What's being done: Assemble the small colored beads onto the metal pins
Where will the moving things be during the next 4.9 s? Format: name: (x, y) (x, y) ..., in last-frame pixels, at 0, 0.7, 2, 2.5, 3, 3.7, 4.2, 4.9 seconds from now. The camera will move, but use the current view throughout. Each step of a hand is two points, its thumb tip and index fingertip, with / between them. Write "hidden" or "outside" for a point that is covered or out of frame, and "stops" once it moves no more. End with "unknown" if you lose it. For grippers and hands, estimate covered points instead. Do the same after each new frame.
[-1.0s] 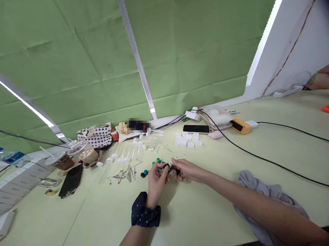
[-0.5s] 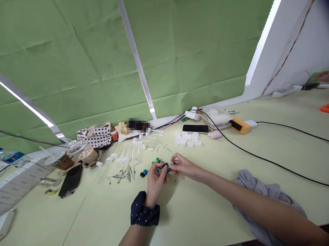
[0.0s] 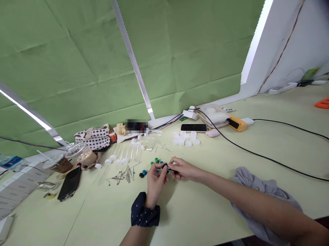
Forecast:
blue and black bead piece: (166, 167) (136, 169) (136, 179) stops
green bead piece: (155, 161) (155, 161) (155, 161) (155, 161) (155, 161) (154, 158) (166, 166) (166, 167)
black bead: (171, 169) (182, 162) (179, 166) hidden hidden (178, 169) hidden hidden
black bead: hidden hidden hidden hidden hidden (156, 158) (168, 164) hidden
left hand: (167, 167)/(164, 167) (140, 169)/(139, 167) (140, 169)/(141, 172) (141, 167)/(143, 172) (152, 168)/(153, 158) (155, 158)/(156, 156) (168, 170)/(168, 164) (170, 170)/(166, 168)
right hand: (168, 164)/(171, 167) (182, 163)/(179, 165) (178, 166)/(179, 167) (177, 165)/(179, 167) (175, 163)/(178, 165) (174, 161)/(174, 160) (170, 166)/(170, 163) (170, 166)/(169, 165)

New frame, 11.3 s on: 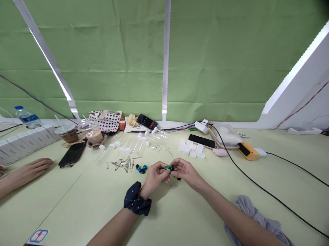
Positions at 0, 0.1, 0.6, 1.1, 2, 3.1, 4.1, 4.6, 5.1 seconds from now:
right hand: (172, 173)/(172, 165) (174, 168)/(172, 166) (171, 173)/(171, 163) (170, 168)/(170, 166) (172, 164)/(170, 168) (172, 164)/(168, 164) (171, 164)/(169, 168) (172, 162)/(169, 165) (170, 167)/(169, 164)

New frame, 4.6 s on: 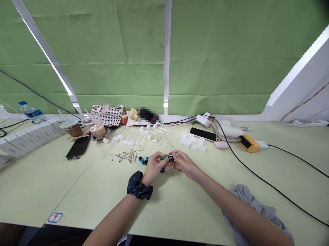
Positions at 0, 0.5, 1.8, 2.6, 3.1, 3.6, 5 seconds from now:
green bead piece: (168, 158) (167, 157) (168, 158) (153, 148) (145, 151) (146, 153) hidden
blue bead piece: hidden hidden (163, 158) (163, 158) (163, 158) (163, 158) (161, 149)
black bead: (172, 158) (172, 157) (173, 157) (183, 155) (185, 156) (186, 156) (183, 161)
left hand: (170, 158)/(167, 157) (170, 158)/(167, 158) (170, 158)/(168, 158) (156, 150)/(154, 150) (148, 151)/(148, 152) (148, 154)/(148, 152) (163, 150)/(165, 150)
right hand: (173, 154)/(170, 156) (172, 158)/(171, 155) (172, 160)/(171, 157) (178, 156)/(179, 157) (182, 157)/(182, 158) (184, 158)/(183, 159) (181, 153)/(181, 154)

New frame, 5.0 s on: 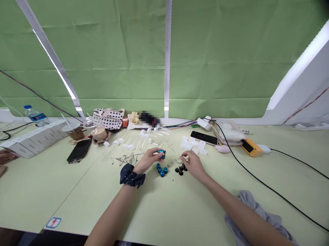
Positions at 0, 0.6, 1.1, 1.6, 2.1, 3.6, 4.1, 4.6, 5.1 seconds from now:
blue bead piece: (161, 152) (160, 158) (162, 158) stops
left hand: (164, 153)/(166, 153) (162, 159)/(166, 157) (163, 160)/(163, 158) (164, 163)/(162, 159) (163, 161)/(161, 158) (164, 162)/(165, 158) stops
right hand: (182, 157)/(182, 158) (162, 162)/(162, 157) (164, 165)/(164, 156) (165, 158)/(164, 157) (164, 162)/(163, 155) (165, 160)/(166, 157) (164, 161)/(166, 159) (166, 158)/(166, 160) (164, 162)/(167, 160)

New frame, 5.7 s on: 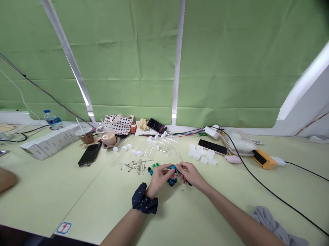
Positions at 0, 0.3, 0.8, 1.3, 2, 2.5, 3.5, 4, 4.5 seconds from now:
right hand: (176, 166)/(177, 170) (176, 166)/(176, 168) (175, 168)/(176, 166) (177, 164)/(176, 167) (176, 166)/(176, 167) (177, 164)/(176, 167) (176, 165)/(177, 169) (177, 163)/(176, 166) (176, 168)/(175, 164)

